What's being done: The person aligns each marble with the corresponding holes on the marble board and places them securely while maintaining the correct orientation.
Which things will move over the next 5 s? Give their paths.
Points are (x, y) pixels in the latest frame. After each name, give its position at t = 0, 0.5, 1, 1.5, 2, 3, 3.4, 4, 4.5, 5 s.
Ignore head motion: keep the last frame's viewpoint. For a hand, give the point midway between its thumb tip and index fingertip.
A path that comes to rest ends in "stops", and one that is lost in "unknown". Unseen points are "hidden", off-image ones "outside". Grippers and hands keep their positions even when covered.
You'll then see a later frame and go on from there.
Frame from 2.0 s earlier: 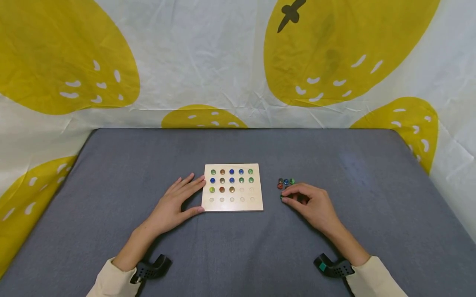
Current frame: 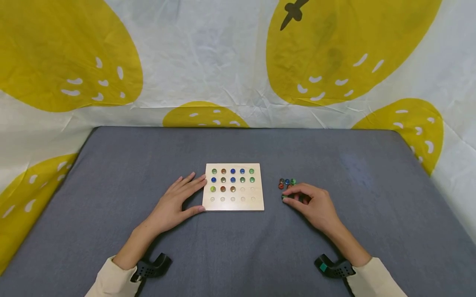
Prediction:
green glass marble: (283, 196) (284, 196) (286, 191) (274, 188) (260, 188) (244, 191) stops
right hand: (290, 199) (290, 197) (291, 193) (279, 190) (264, 190) (248, 193) stops

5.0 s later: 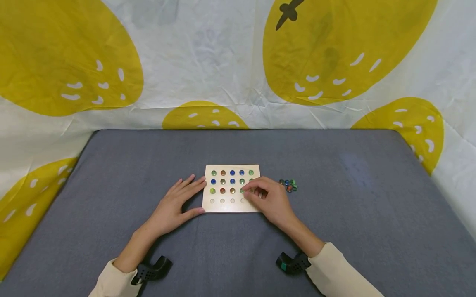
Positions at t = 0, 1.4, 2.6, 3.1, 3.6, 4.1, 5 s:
right hand: (248, 193) (302, 184) (300, 187) (300, 187) (299, 188) (296, 189) (294, 191)

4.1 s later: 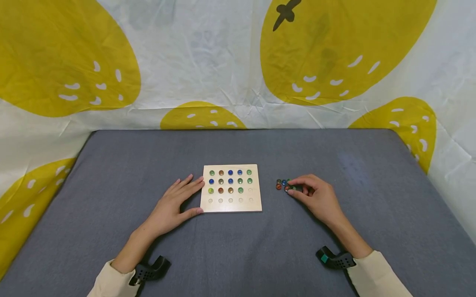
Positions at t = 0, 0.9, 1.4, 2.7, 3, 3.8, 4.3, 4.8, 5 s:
amber glass marble: (287, 188) (286, 189) (286, 190) (289, 187) (289, 186) (273, 186) (257, 188) (251, 190) (251, 190)
right hand: (294, 189) (292, 191) (291, 192) (293, 190) (294, 189) (275, 188) (260, 190) (254, 193) (253, 192)

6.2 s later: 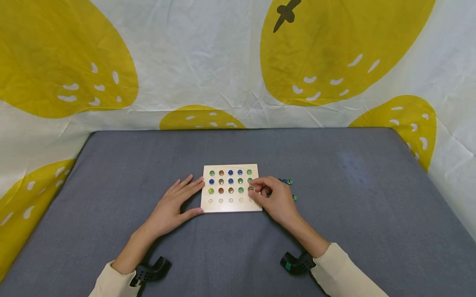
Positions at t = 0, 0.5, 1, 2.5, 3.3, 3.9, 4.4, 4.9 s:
right hand: (254, 190) (274, 183) (306, 187) (300, 196) (299, 198) stops

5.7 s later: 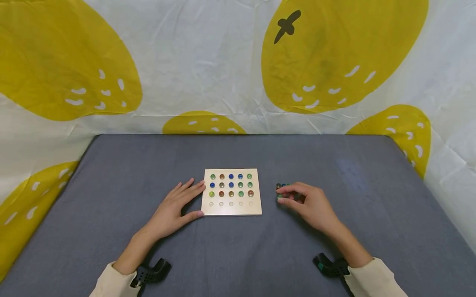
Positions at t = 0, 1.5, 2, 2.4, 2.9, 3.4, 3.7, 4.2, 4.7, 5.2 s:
green glass marble: (280, 196) (225, 201) (216, 204) (212, 203) stops
right hand: (283, 198) (227, 203) (218, 204) (214, 204) stops

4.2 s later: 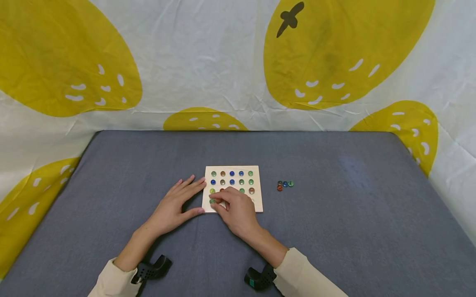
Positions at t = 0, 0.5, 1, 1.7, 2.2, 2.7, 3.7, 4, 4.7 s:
right hand: (214, 202) (214, 202) (214, 202) (219, 197) (271, 183) (285, 183) (283, 188) stops

